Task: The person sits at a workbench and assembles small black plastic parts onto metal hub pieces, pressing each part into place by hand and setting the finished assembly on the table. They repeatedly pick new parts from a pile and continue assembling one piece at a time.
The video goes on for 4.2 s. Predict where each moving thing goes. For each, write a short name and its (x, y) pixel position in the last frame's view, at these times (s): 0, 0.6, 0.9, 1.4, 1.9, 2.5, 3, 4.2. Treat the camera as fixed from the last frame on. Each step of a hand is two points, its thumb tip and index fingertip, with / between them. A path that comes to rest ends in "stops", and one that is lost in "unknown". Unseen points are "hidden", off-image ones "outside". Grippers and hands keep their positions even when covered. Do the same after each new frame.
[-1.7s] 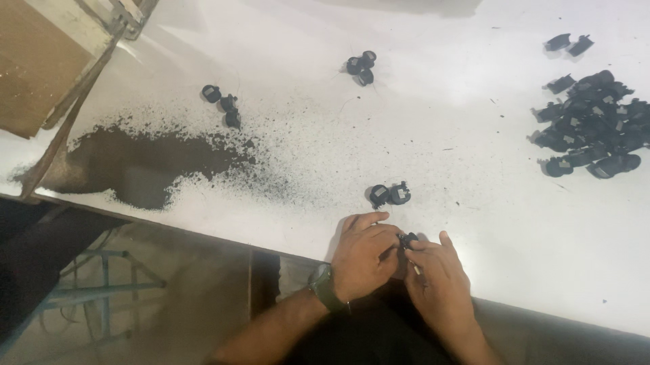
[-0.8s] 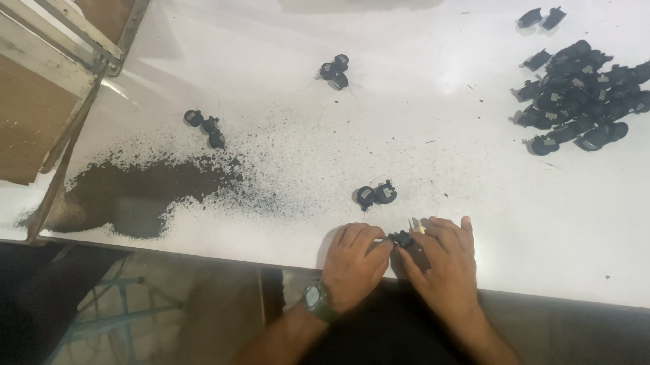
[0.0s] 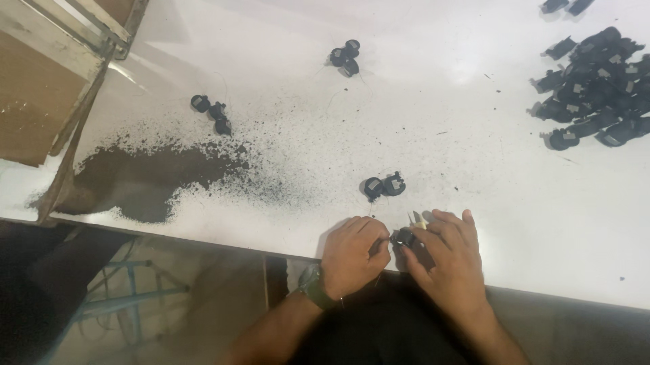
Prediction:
small utility knife with cream handle: (419, 222) (415, 256) (418, 261) (474, 208) (433, 223) (418, 235) (330, 306) (428, 233)
small black plastic bobbin: (403, 238) (403, 236) (402, 236) (457, 194) hidden hidden hidden hidden
small black plastic bobbin: (373, 188) (373, 188) (373, 188) (373, 188) (374, 189) (354, 229) (294, 212) (415, 244)
left hand: (384, 242)/(381, 239) (390, 245)/(383, 245) (389, 247)/(385, 246) (380, 252)/(380, 252) (383, 199)/(375, 179) (351, 236)/(358, 223) (297, 213)/(303, 197) (397, 253)/(407, 243)
right hand: (409, 252)/(414, 230) (411, 252)/(415, 242) (409, 253)/(411, 243) (470, 213)/(477, 204) (446, 235)/(438, 225) (427, 253)/(414, 247) (350, 314)/(345, 317) (413, 256)/(424, 241)

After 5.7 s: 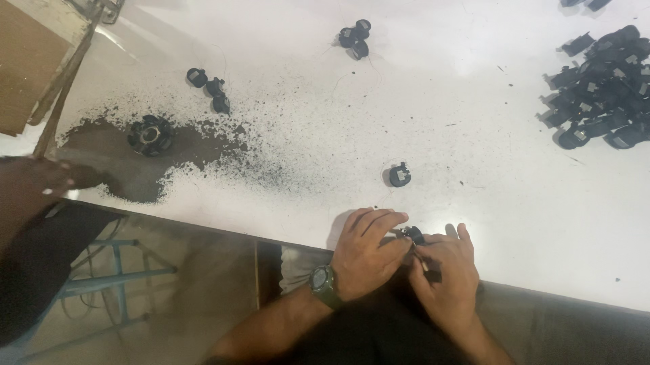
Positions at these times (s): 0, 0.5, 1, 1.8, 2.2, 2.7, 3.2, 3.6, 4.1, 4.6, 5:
small utility knife with cream handle: (421, 263) (420, 272) (420, 263) (434, 223) (432, 224) (430, 226) (417, 261) (418, 264) (507, 194) (466, 207) (440, 211)
small black plastic bobbin: (411, 235) (411, 235) (411, 234) (412, 234) (413, 238) (410, 239) (409, 238) (408, 238) (491, 166) hidden hidden
small black plastic bobbin: (399, 175) (399, 175) (399, 175) (399, 175) (399, 175) (399, 175) (399, 175) (399, 175) (399, 175) (404, 172) (403, 225)
left hand: (408, 246)/(405, 243) (397, 241)/(396, 238) (396, 242)/(397, 237) (395, 242)/(395, 235) (404, 253)/(407, 241) (393, 238)/(390, 235) (395, 244)/(387, 241) (394, 245)/(389, 242) (383, 232)/(381, 222) (402, 176)/(414, 166) (396, 228)/(404, 223)
right hand: (415, 258)/(421, 248) (412, 263)/(419, 256) (415, 256)/(417, 248) (417, 248)/(427, 232) (417, 254)/(426, 235) (414, 254)/(424, 238) (411, 258)/(420, 248) (411, 258)/(416, 247) (499, 200)/(501, 190) (472, 227)/(467, 213) (429, 243)/(433, 219)

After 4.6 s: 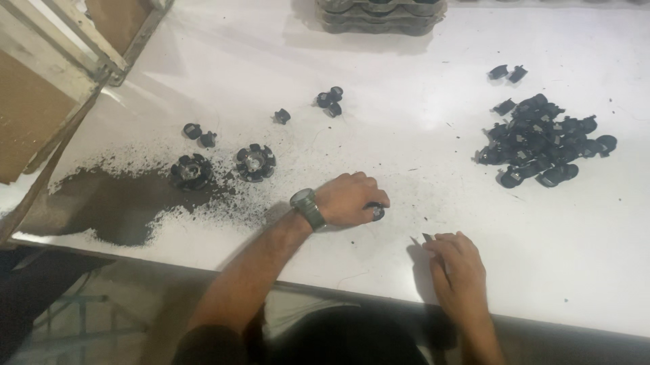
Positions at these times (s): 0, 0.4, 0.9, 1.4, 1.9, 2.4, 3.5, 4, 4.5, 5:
small utility knife with cream handle: (429, 239) (407, 243) (393, 250) (394, 252) (387, 286) (390, 294) (390, 298) (394, 297) (389, 294) (394, 246)
small black plastic bobbin: (375, 211) (376, 257) stops
left hand: (373, 213)/(383, 205) (369, 260)/(376, 255) (367, 271)/(371, 264) (356, 278)/(354, 272) (368, 274)/(365, 264) (368, 276)/(366, 270) (365, 269)/(364, 264) (366, 272)/(365, 267) (362, 274)/(362, 270) (363, 271)/(372, 245)
right hand: (436, 257)/(430, 244) (400, 273)/(401, 251) (383, 274)/(391, 252) (380, 280)/(393, 261) (383, 286)/(388, 275) (381, 282)/(386, 273) (381, 293)/(383, 284) (382, 286)/(385, 277) (382, 286)/(381, 275) (380, 279)/(389, 253)

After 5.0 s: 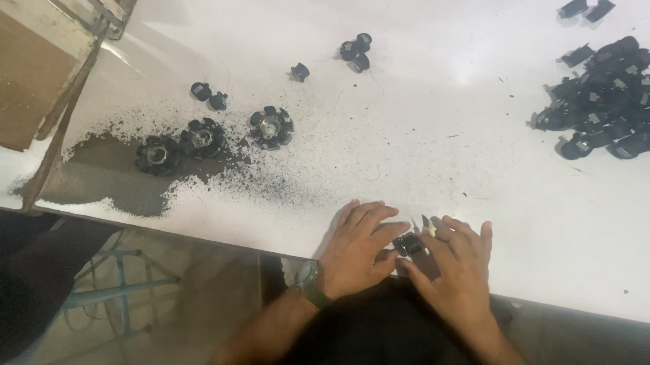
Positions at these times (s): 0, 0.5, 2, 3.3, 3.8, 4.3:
small utility knife with cream handle: (429, 227) (424, 235) (424, 237) (433, 290) (564, 222) (382, 276)
small black plastic bobbin: (408, 244) (409, 252) (411, 255) (418, 258) (530, 175) hidden
left hand: (392, 254)/(403, 227) (393, 252)/(396, 248) (399, 251)/(394, 248) (403, 266)/(399, 262) (390, 264)/(393, 257) (289, 275)/(282, 266)
right hand: (410, 262)/(423, 235) (410, 266)/(417, 243) (410, 268)/(420, 245) (422, 274)/(425, 267) (547, 231)/(565, 225) (380, 282)/(376, 266)

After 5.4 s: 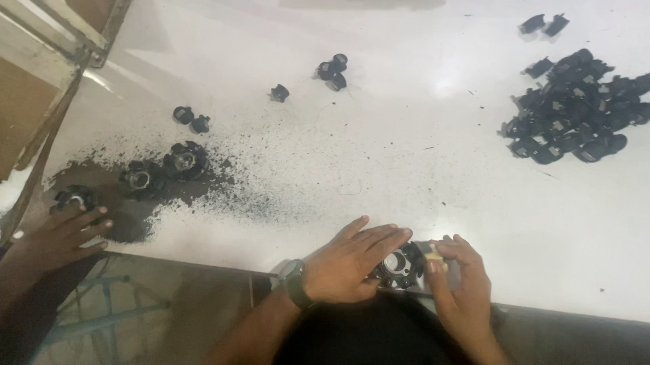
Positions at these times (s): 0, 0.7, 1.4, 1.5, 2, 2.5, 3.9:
small utility knife with cream handle: (435, 257) (433, 264) (427, 276) (425, 277) (422, 277) (425, 277) (441, 266)
left hand: (372, 283)/(408, 229) (406, 264)/(399, 249) (397, 262)/(397, 252) (397, 263)/(396, 255) (397, 268)/(396, 260) (398, 258)/(394, 255) (381, 252)/(373, 240)
right hand: (433, 262)/(441, 248) (422, 260)/(433, 249) (419, 272)/(429, 262) (418, 274)/(426, 264) (415, 274)/(420, 263) (418, 272)/(424, 260) (431, 261)/(442, 255)

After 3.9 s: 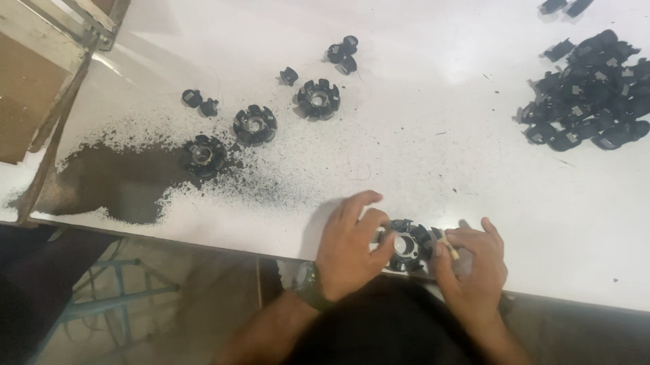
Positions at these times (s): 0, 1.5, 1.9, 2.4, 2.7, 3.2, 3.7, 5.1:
small utility knife with cream handle: (450, 249) (437, 265) (431, 262) (426, 262) (429, 265) (448, 246) (470, 222) (461, 232)
round metal hub with black poles: (404, 245) (411, 251) (409, 250) (407, 250) (407, 249) (425, 241) (492, 193) (493, 191)
round metal hub with black poles: (318, 99) (318, 99) (318, 99) (318, 99) (318, 99) (318, 99) (318, 99) (410, 246)
left hand: (389, 234)/(381, 222) (404, 236)/(401, 231) (401, 240)/(399, 232) (395, 242)/(395, 238) (396, 243)/(395, 240) (346, 227)/(348, 223) (276, 142)/(230, 93) (431, 281)/(403, 226)
right hand: (440, 244)/(452, 238) (424, 255)/(432, 248) (418, 257)/(424, 245) (416, 255)/(423, 248) (417, 255)/(421, 246) (437, 241)/(442, 233) (467, 227)/(477, 220) (460, 238)/(470, 228)

